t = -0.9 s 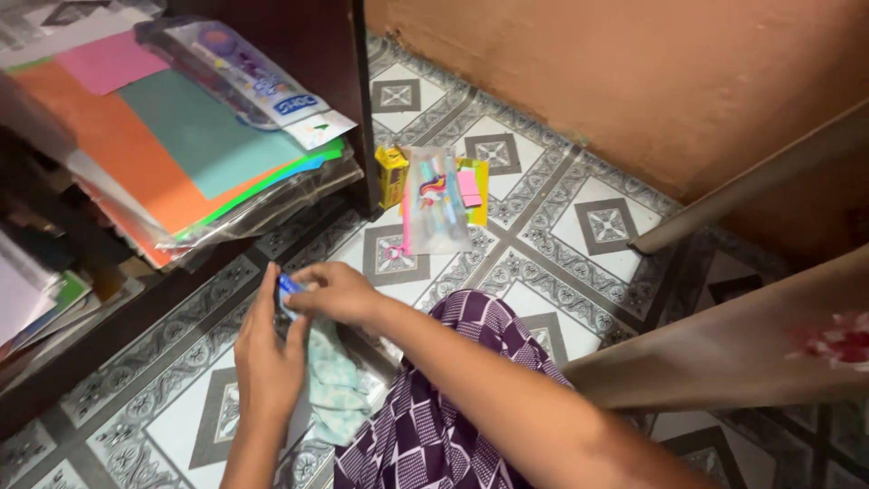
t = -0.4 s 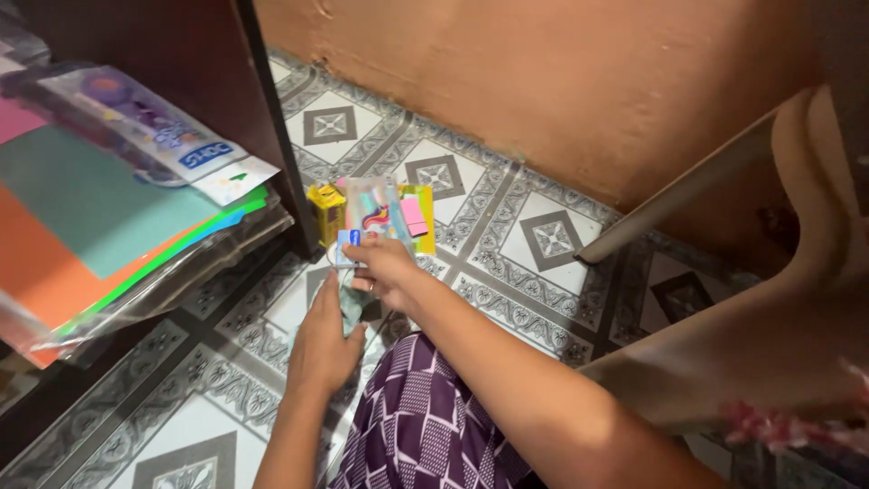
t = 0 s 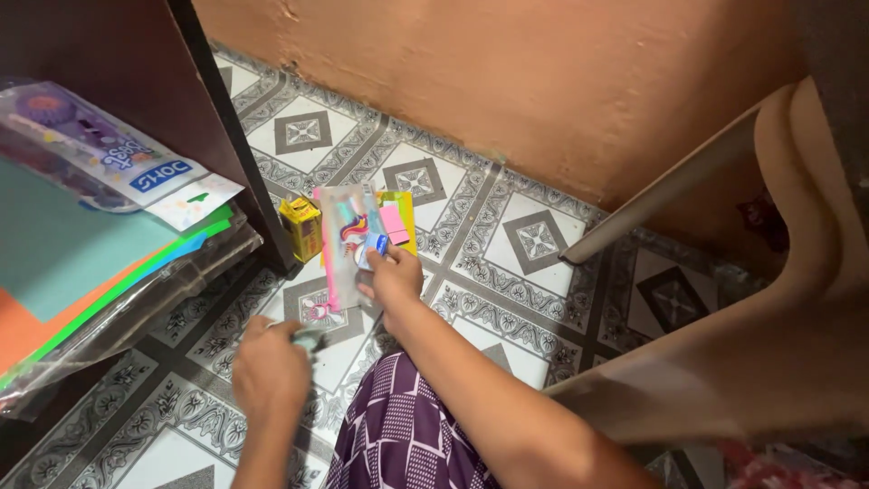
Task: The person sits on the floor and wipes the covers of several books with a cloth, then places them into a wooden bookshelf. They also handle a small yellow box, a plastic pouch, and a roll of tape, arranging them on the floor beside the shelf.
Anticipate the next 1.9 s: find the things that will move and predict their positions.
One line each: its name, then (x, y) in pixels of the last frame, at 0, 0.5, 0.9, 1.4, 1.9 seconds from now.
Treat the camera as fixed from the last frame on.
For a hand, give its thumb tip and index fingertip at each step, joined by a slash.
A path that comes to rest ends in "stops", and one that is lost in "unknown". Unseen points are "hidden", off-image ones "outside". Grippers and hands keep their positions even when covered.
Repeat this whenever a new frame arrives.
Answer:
small white tape roll with blue label: (371, 250) (364, 258) (387, 242) (383, 227) (376, 235)
pale green patterned cloth: (307, 342) (258, 413) stops
left hand: (293, 342)/(301, 320) (352, 310)/(349, 262) (370, 304)/(363, 251) (364, 298)/(361, 248) (359, 297)/(352, 252)
right hand: (369, 251)/(371, 247) (358, 265)/(362, 260) (385, 243)/(400, 237) (384, 227)/(393, 225) (379, 237)/(389, 234)

